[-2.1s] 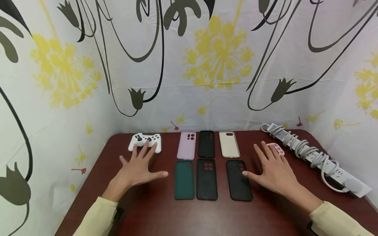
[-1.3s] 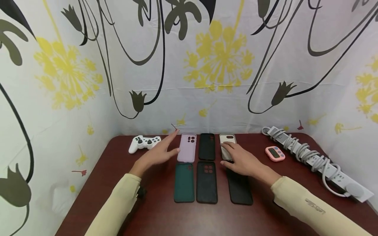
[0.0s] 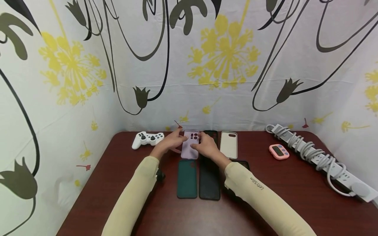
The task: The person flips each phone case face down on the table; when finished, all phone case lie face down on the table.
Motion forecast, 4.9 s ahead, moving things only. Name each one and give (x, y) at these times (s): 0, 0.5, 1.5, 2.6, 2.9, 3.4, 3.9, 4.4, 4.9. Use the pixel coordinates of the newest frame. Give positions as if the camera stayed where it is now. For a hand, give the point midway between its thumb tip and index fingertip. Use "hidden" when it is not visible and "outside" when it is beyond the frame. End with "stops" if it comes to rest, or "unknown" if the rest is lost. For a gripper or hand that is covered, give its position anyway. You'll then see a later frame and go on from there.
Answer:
left hand: (188, 132) (189, 134) (186, 134) (188, 134) (190, 134) (194, 138) stops

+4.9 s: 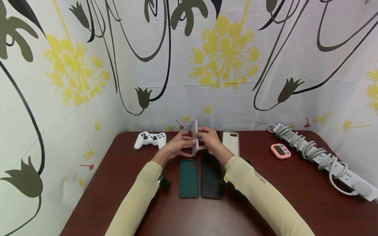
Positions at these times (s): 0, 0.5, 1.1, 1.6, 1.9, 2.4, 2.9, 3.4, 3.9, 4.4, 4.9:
lilac phone case: (195, 138) (194, 139) (193, 140) (191, 141) (191, 140) (190, 143) stops
left hand: (195, 136) (193, 137) (191, 139) (189, 139) (189, 139) (187, 143) (186, 143) (197, 134) (210, 137) stops
right hand: (199, 132) (200, 133) (202, 136) (202, 139) (202, 141) (200, 145) (198, 146) (215, 129) (220, 129) (217, 134) (217, 135)

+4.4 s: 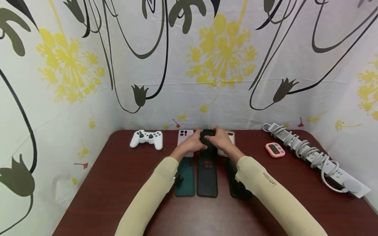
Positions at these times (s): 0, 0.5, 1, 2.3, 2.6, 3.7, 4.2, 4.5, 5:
left hand: (208, 137) (208, 136) (205, 136) (202, 137) (202, 137) (200, 135) (200, 135) (203, 134) (206, 135)

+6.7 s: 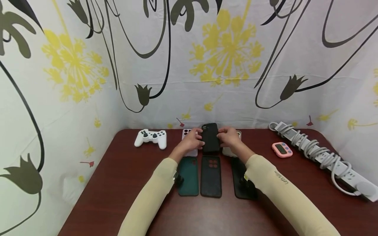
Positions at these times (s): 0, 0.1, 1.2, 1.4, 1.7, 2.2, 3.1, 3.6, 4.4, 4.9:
left hand: (207, 137) (207, 137) (204, 143) (205, 142) (207, 138) (223, 133) (231, 137) (232, 136) (230, 134) (229, 134)
right hand: (221, 132) (221, 133) (220, 142) (218, 142) (220, 136) (232, 132) (244, 137) stops

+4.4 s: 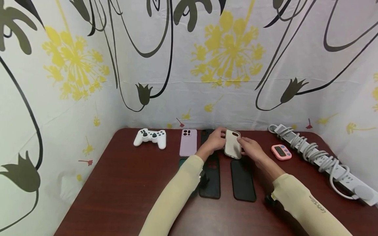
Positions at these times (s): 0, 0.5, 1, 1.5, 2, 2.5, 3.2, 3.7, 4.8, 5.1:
cream phone case: (233, 144) (232, 144) (234, 144) (238, 143) (241, 142) (242, 142) (240, 142) (238, 141) stops
left hand: (230, 135) (229, 135) (232, 135) (241, 137) (244, 141) (244, 142) (242, 141) (238, 139) (230, 139) (230, 140)

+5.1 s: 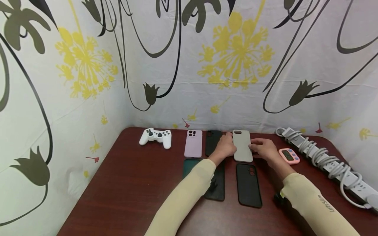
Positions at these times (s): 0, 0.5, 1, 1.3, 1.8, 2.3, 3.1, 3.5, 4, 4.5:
left hand: (236, 142) (237, 147) (236, 148) (236, 148) (238, 146) (239, 139) (246, 165) (241, 174) (246, 180) (251, 181)
right hand: (254, 143) (253, 144) (252, 145) (252, 145) (252, 145) (253, 143) (254, 161) (257, 170) (258, 176) (261, 177)

